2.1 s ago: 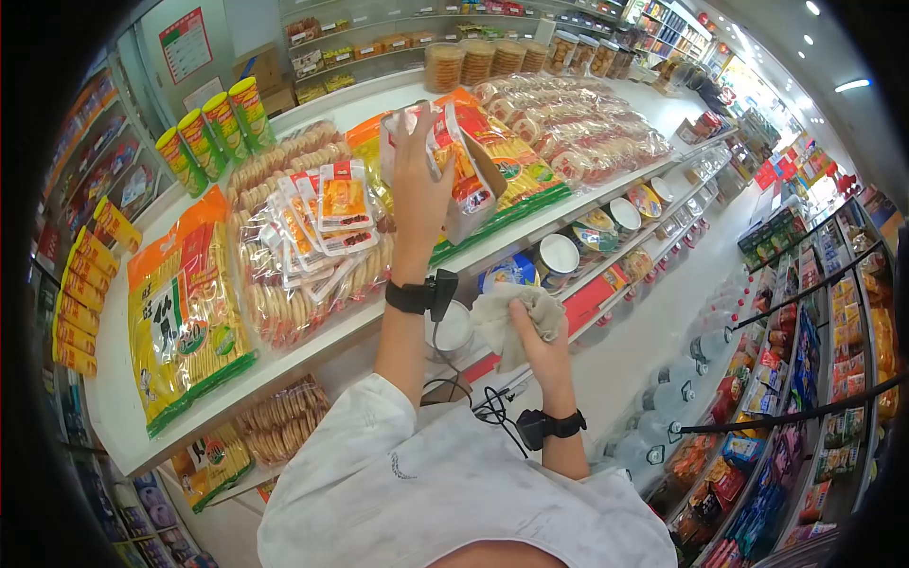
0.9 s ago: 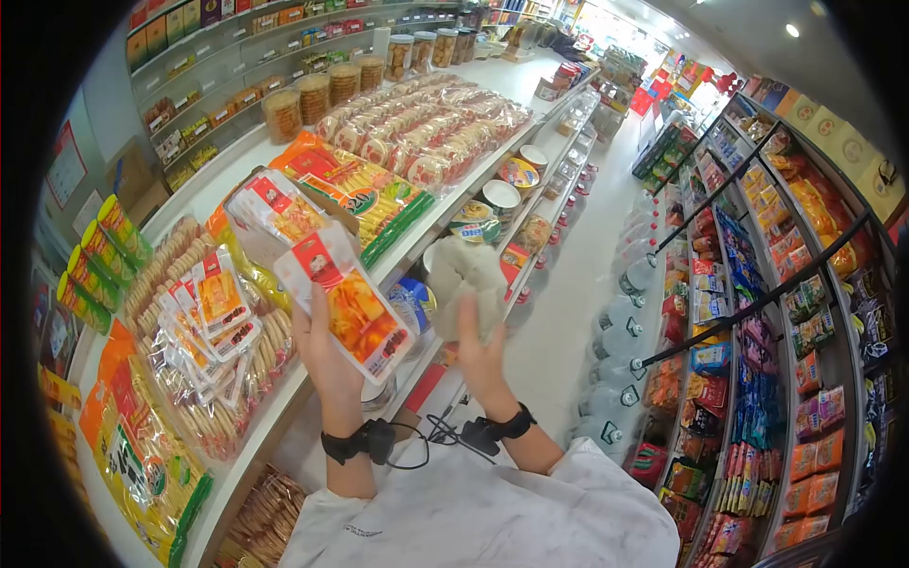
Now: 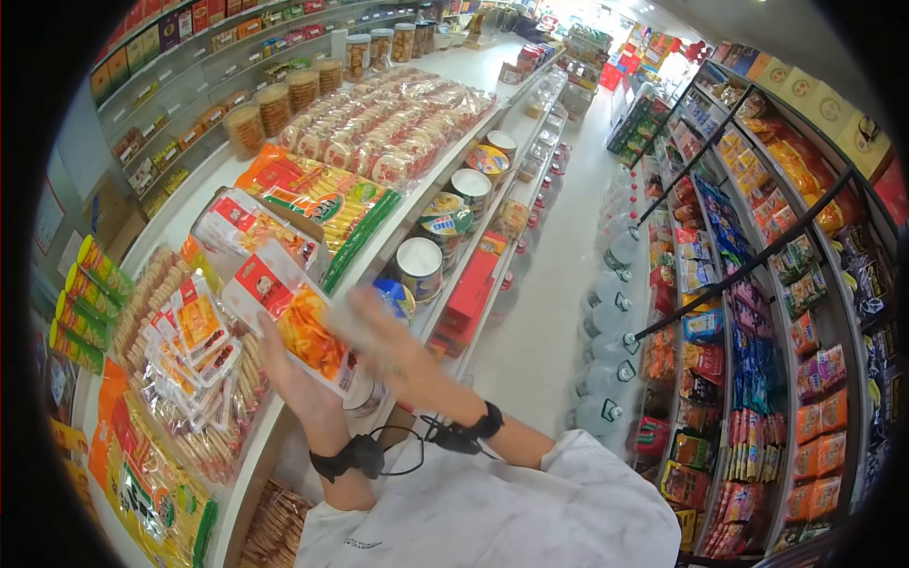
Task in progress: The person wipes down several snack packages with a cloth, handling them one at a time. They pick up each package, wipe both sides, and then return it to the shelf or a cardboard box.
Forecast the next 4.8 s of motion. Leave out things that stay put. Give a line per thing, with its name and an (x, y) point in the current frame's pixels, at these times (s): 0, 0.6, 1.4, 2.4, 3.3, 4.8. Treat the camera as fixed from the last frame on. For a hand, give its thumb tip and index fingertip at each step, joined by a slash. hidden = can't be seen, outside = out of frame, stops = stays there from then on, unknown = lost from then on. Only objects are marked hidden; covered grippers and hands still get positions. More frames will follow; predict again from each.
grey wiping cloth: (355, 324) (409, 322) (371, 363) (368, 343) (369, 379) (391, 375)
white and orange snack packet: (291, 315) (365, 299) (326, 327) (341, 324) (211, 306) (211, 306)
white and orange snack packet: (259, 227) (259, 227) (259, 227) (259, 227) (259, 227) (240, 227)
left hand: (259, 318)/(278, 290) (354, 310)/(323, 277) (305, 326)/(271, 286) (314, 334)/(340, 332) (201, 342)/(199, 335) (221, 230)/(199, 228)
right hand: (364, 358)/(352, 308) (393, 348)/(386, 326) (360, 395)/(342, 350) (379, 379)/(346, 338) (393, 399)/(373, 376) (412, 392)/(396, 366)

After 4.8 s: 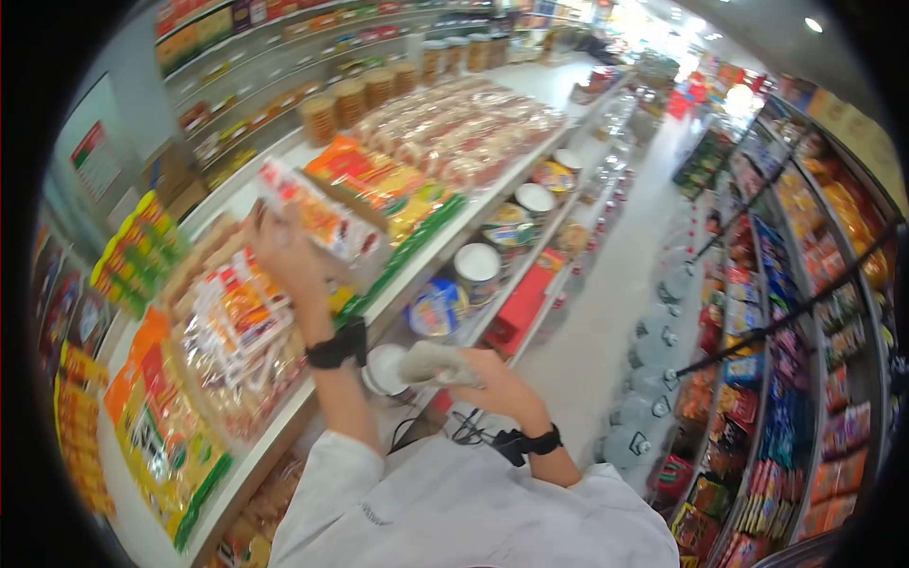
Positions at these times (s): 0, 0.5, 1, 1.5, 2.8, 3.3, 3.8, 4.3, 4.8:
grey wiping cloth: (433, 365) (489, 304) (483, 332) (483, 263) (472, 267) (390, 349) (489, 332) (479, 353) (465, 348)
white and orange snack packet: (310, 206) (381, 255) (434, 307) (474, 296) (470, 291) (360, 285) (444, 320) (448, 304) (235, 276)
left hand: (292, 205)/(270, 201) (345, 248)/(346, 237) (407, 289)/(402, 261) (465, 314)/(459, 270) (461, 327)/(456, 274) (336, 310)/(349, 270) (413, 298)/(364, 260) (405, 320)/(417, 304) (247, 300)/(214, 289)
right hand: (451, 384)/(440, 357) (514, 304)/(501, 293) (458, 326)/(459, 314) (470, 306)/(472, 271) (474, 298)/(464, 277) (392, 377)/(382, 314) (463, 320)/(464, 309) (457, 340)/(455, 332) (481, 328)/(469, 324)

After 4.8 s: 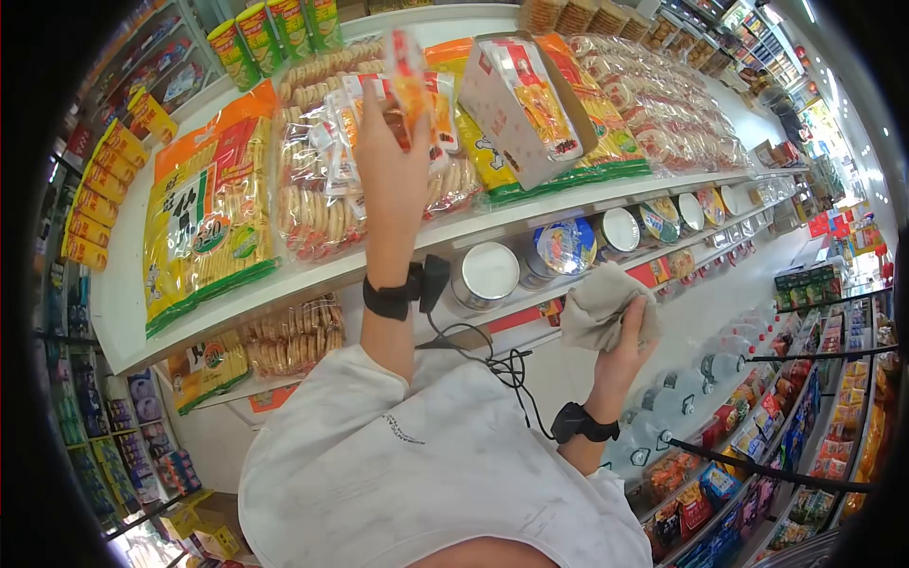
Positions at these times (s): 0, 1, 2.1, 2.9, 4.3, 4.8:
grey wiping cloth: (606, 308) (609, 314) (629, 319) (661, 235) (652, 263) (579, 254)
white and orange snack packet: (406, 88) (466, 127) stops
white and orange snack packet: (535, 99) (549, 105) (621, 261) (642, 271) (607, 285) (605, 222)
left hand: (425, 116)/(388, 84) (541, 76)/(507, 58) (633, 225)/(633, 204) (661, 272)/(658, 260) (607, 251)/(632, 249) (543, 239)/(552, 194)
right hand: (636, 301)/(623, 289) (635, 307)/(623, 298) (612, 297)/(612, 282) (656, 261)/(666, 227) (644, 305)/(649, 269) (533, 301)/(548, 257)

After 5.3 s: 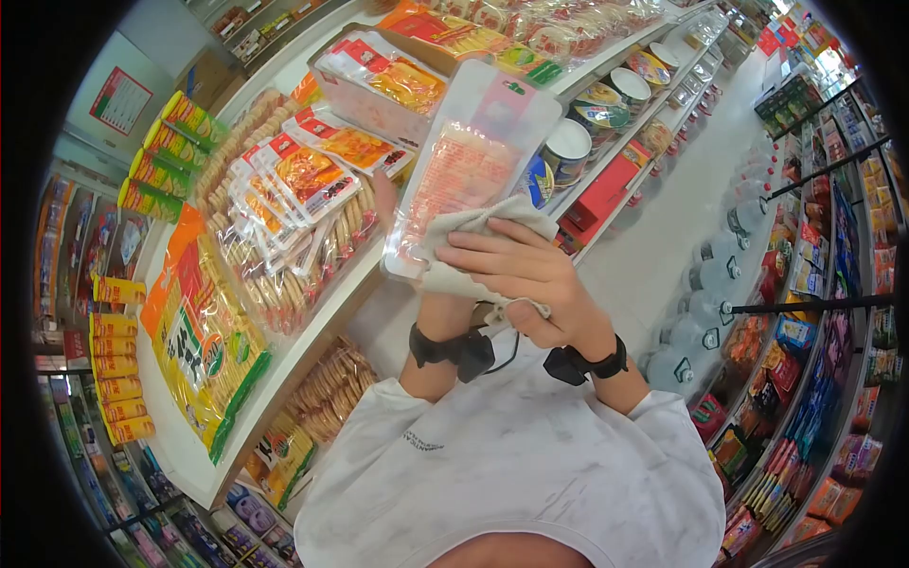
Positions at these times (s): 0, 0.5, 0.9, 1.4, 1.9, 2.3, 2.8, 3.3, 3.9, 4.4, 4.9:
grey wiping cloth: (483, 244) (534, 227) (534, 226) (559, 233) (577, 236) (597, 153) (541, 80) (523, 77) (553, 84) (527, 92) (541, 96)
white and orange snack packet: (347, 145) (347, 145) (347, 145) (347, 145) (347, 145) (347, 145) (356, 153) (353, 155) (264, 169) (323, 160) (327, 166)
white and orange snack packet: (466, 168) (459, 178) (462, 180) (529, 176) (530, 181) (534, 92) (494, 40) stops
left hand: (450, 256)/(407, 187) (383, 192)/(418, 157) (378, 192)/(441, 145) (526, 187)/(507, 132) (498, 201)/(498, 187) (413, 154)/(395, 137) (422, 174)/(371, 137) (387, 178)/(366, 159) (268, 198)/(254, 197) (325, 204)/(300, 191) (329, 211)/(304, 197)
right hand: (500, 304)/(470, 280) (597, 214)/(530, 198) (536, 233)/(554, 194) (533, 240)/(521, 210) (563, 212)/(556, 209) (580, 127)/(571, 119) (568, 45)/(549, 47) (555, 47)/(535, 49) (589, 61)/(568, 60) (574, 66)/(544, 63) (585, 69)/(554, 64)

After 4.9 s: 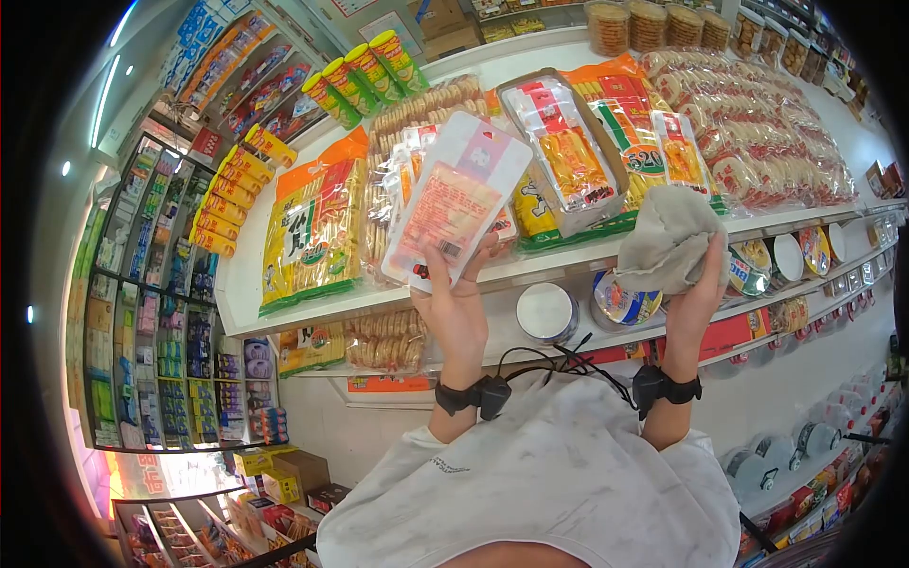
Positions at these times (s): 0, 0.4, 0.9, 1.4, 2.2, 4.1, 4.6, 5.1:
grey wiping cloth: (670, 241) (664, 240) (644, 243) (665, 288) (645, 192) (613, 225) (681, 197) (653, 177)
white and orange snack packet: (457, 203) (459, 209) (520, 225) (663, 178) (673, 149) hidden hidden hidden
white and orange snack packet: (460, 182) (460, 182) (460, 182) (460, 182) (511, 194) (657, 161) (648, 137) (648, 137)
white and orange snack packet: hidden hidden (485, 149) (485, 149) (485, 149) (485, 149) (499, 162) (424, 175)
left hand: (429, 249)/(425, 220) (432, 260)/(428, 231) (527, 274)/(509, 230) (537, 255)/(518, 207) (515, 241)/(505, 197) (562, 254)/(571, 190) (512, 201)/(504, 159) (406, 218)/(391, 205)
right hand: (723, 241)/(702, 215) (716, 237)/(695, 213) (683, 257)/(676, 230) (658, 234)/(662, 221) (649, 181)/(667, 166) (648, 231)/(652, 215) (685, 183)/(708, 175) (658, 171)/(671, 157)

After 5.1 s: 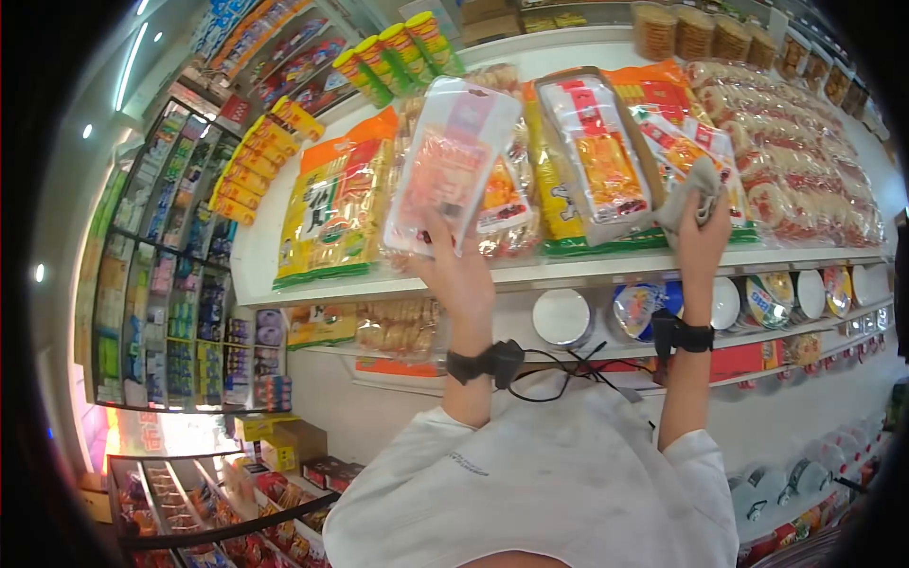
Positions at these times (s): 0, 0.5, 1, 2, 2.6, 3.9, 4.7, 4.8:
grey wiping cloth: (689, 196) (689, 199) (704, 207) (711, 184) (717, 186) (612, 242) (704, 249) (705, 250)
white and orange snack packet: (450, 170) (480, 186) (539, 182) (702, 147) (714, 156) (714, 156) hidden hidden
white and orange snack packet: (500, 192) (500, 192) (500, 192) (494, 194) (456, 194) (551, 204) (720, 169) (720, 169)
left hand: (427, 213)/(413, 197) (449, 235)/(425, 216) (526, 235)/(524, 206) (531, 245)/(522, 193) (462, 224)/(446, 190) (477, 262)/(525, 212) (509, 214)/(485, 179) (512, 214)/(489, 179)
right hand: (695, 190)/(710, 177) (696, 192)/(712, 181) (727, 211)/(735, 198) (703, 187)/(721, 177) (713, 190)/(723, 181) (597, 303)/(613, 231) (741, 221)/(734, 213) (742, 229)/(736, 218)

